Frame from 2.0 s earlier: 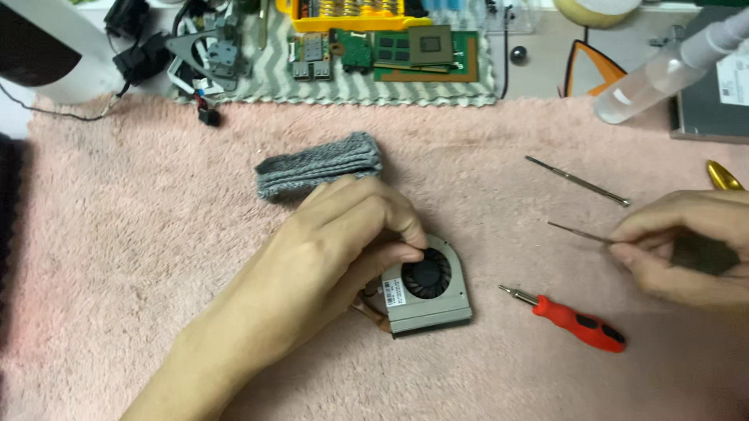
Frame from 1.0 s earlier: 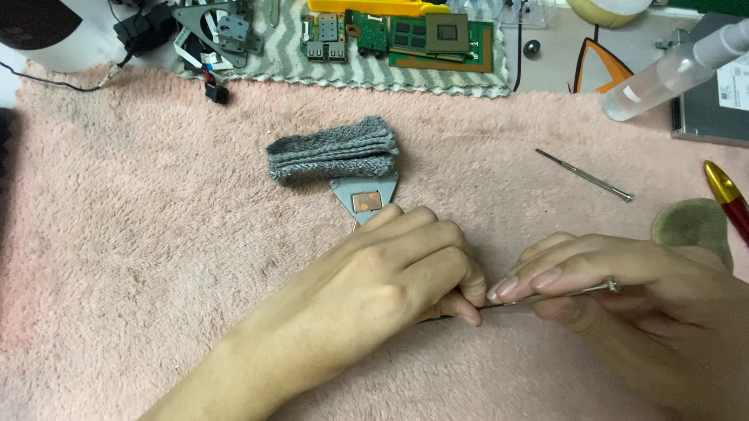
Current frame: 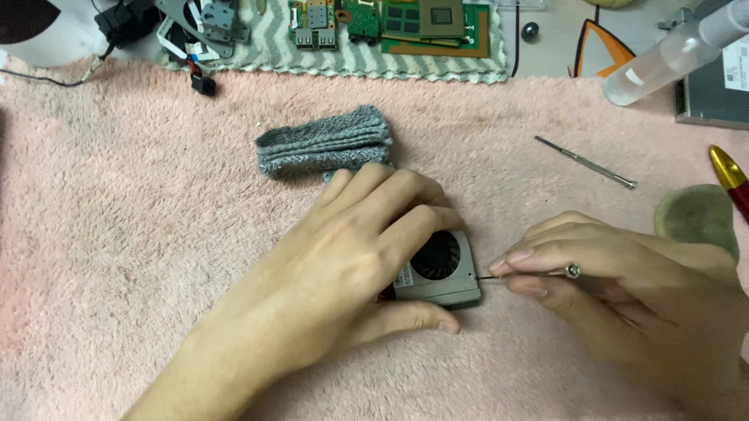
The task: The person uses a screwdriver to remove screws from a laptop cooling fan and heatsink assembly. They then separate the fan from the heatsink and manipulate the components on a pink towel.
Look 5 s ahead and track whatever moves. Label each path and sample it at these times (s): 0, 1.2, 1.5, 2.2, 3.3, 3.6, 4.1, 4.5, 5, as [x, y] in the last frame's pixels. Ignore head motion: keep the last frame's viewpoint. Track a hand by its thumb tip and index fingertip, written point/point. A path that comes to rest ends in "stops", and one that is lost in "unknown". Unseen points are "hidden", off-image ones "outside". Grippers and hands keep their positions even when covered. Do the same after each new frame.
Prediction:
thin silver precision screwdriver: [529, 274] [511, 275] [509, 274] stops
left hand: [465, 335]/[458, 230] [451, 332]/[443, 254] [450, 332]/[448, 251] [452, 333]/[446, 257] [448, 338]/[458, 233] [448, 341]/[458, 256] [448, 341]/[461, 287] [451, 342]/[464, 287] [449, 341]/[469, 284]
right hand: [513, 275]/[502, 270] [495, 280]/[488, 269] [491, 283]/[492, 265] [487, 280]/[492, 261] [471, 280]/[494, 277] [475, 295]/[490, 285] [491, 286]/[486, 274] [488, 286]/[491, 275] [474, 285]/[525, 293]

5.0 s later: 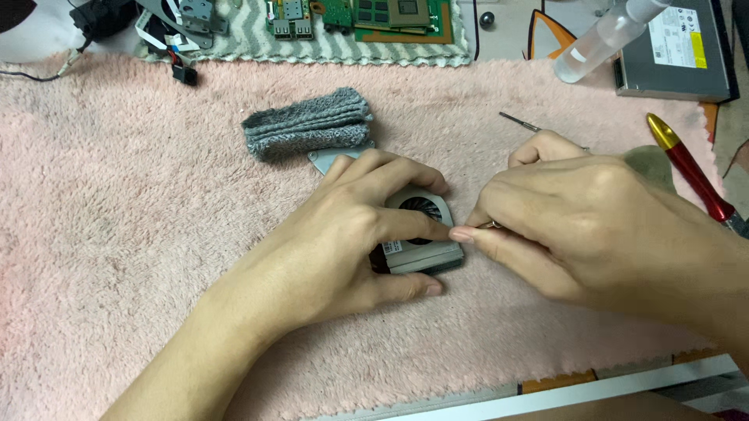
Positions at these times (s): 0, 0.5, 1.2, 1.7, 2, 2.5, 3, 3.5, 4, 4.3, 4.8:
laptop cooling fan and heatsink assembly: [419, 234] [417, 228] [417, 226] [419, 227] [418, 228] [418, 232] [418, 230] [422, 228] [423, 230] [433, 230] [454, 215]
thin silver precision screwdriver: [482, 227] [474, 229] [463, 232] hidden hidden hidden hidden hidden hidden [537, 150] hidden
left hand: [439, 297]/[452, 244] [443, 294]/[448, 256] [442, 295]/[456, 255] [444, 293]/[457, 253] [442, 292]/[467, 240] [434, 295]/[458, 181] [432, 306]/[441, 166] [432, 301]/[423, 185] [427, 289]/[414, 192] [442, 319]/[444, 168] [456, 284]/[463, 139]
right hand: [457, 240]/[502, 242] [461, 239]/[526, 240] [459, 237]/[523, 242] [459, 229]/[533, 252] [456, 234]/[525, 248] [455, 248]/[513, 228] [484, 207]/[509, 241] [461, 237]/[516, 241] [466, 245]/[515, 234] [521, 156]/[522, 159] [508, 221]/[472, 125]

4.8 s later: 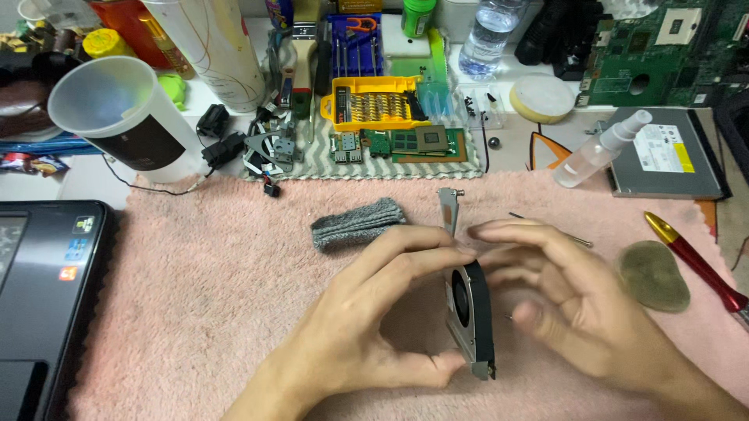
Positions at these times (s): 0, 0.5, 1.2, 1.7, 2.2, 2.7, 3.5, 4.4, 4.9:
laptop cooling fan and heatsink assembly: [468, 306] [480, 308] [486, 306] [470, 312] [454, 311] [452, 308] [441, 301] stops
thin silver precision screwdriver: hidden hidden hidden hidden [527, 266] [531, 269] [529, 266] [516, 287] [503, 301]
folded gray cloth: [357, 223] [357, 223] [357, 223] [357, 223] [357, 223] [357, 223] [318, 219] [314, 223] [310, 226]
left hand: [469, 360]/[468, 257] [475, 362]/[477, 264] [479, 360]/[480, 263] [477, 361]/[479, 258] [454, 353]/[464, 275] [475, 356]/[463, 275] [320, 238]/[324, 215] [336, 227]/[332, 226] [350, 240]/[343, 192]
right hand: [511, 312]/[483, 234] [501, 352]/[476, 233] [515, 351]/[487, 226] [521, 332]/[477, 250] [539, 274]/[538, 274] [518, 275]/[516, 268] [519, 260]/[522, 260] [512, 291]/[516, 274] [488, 310]/[492, 298]

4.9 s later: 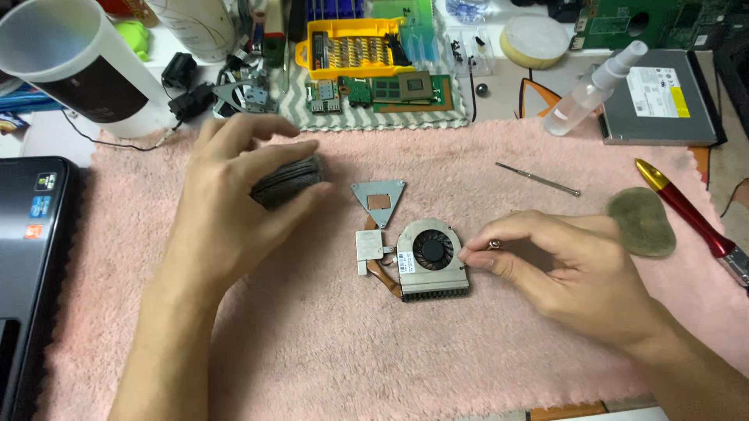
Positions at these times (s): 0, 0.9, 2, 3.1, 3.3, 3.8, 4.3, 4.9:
laptop cooling fan and heatsink assembly: [424, 254] [431, 259] [433, 258] [433, 254] [425, 235] [415, 209] [401, 194] [401, 194]
thin silver precision screwdriver: [483, 249] [490, 257] [484, 256] [502, 241] [521, 238] [511, 236] [513, 244] [522, 253]
left hand: [326, 192]/[316, 141] [446, 308]/[438, 221] [457, 309]/[444, 214] [452, 294]/[441, 216] [445, 277]/[433, 200] [446, 239]/[441, 209] [444, 237]/[444, 232] [447, 238]/[452, 232]
right hand: [468, 259]/[472, 246] [469, 271]/[463, 247] [471, 257]/[469, 221] [514, 242]/[493, 208] [532, 235]/[519, 203] [522, 243]/[530, 209] [522, 243]/[531, 222] [522, 245]/[502, 242]

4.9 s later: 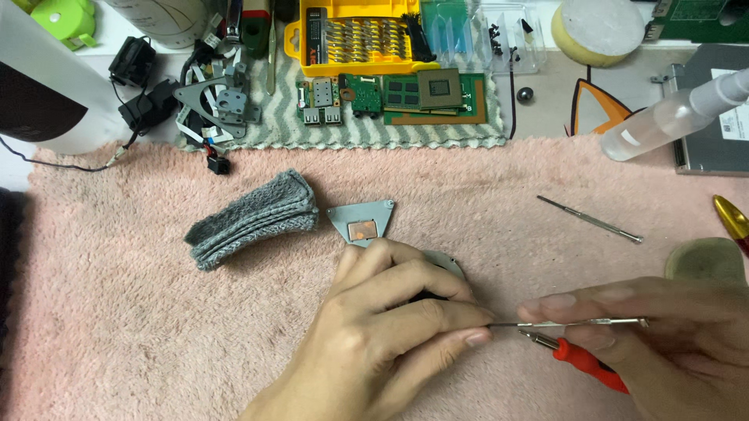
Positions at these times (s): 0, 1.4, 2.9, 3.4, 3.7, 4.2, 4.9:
laptop cooling fan and heatsink assembly: [431, 281] [431, 281] [431, 281] [426, 309] [428, 304] [424, 299] [426, 296]
thin silver precision screwdriver: [566, 323] [577, 327] [576, 319] [533, 314] [524, 316] [523, 317] [516, 312]
left hand: [482, 339]/[487, 321] [482, 337]/[490, 317] [475, 393]/[469, 266] [445, 369]/[440, 264] [447, 361]/[433, 288] [450, 311]/[445, 266] [451, 315]/[448, 245]
right hand: [567, 312]/[541, 305] [569, 308]/[560, 310] [584, 314]/[640, 301] [527, 315]/[510, 292] [527, 330]/[505, 304] [517, 326]/[493, 302] [516, 318]/[513, 307]

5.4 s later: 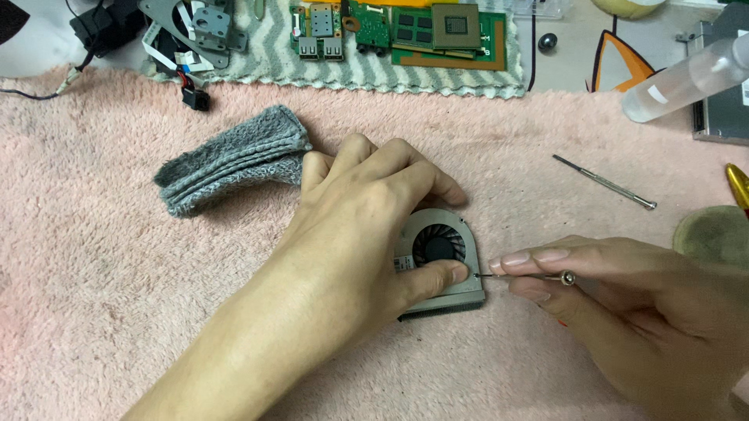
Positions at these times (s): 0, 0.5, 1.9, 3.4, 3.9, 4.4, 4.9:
thin silver precision screwdriver: [527, 277] [527, 279] [529, 274] [526, 283] [492, 284] [483, 285] hidden
right hand: [523, 284]/[540, 262] [514, 284]/[522, 272] [489, 275]/[530, 266] [505, 280]/[533, 275] [523, 283]/[566, 311] [497, 290]/[579, 304] [493, 287]/[574, 287]

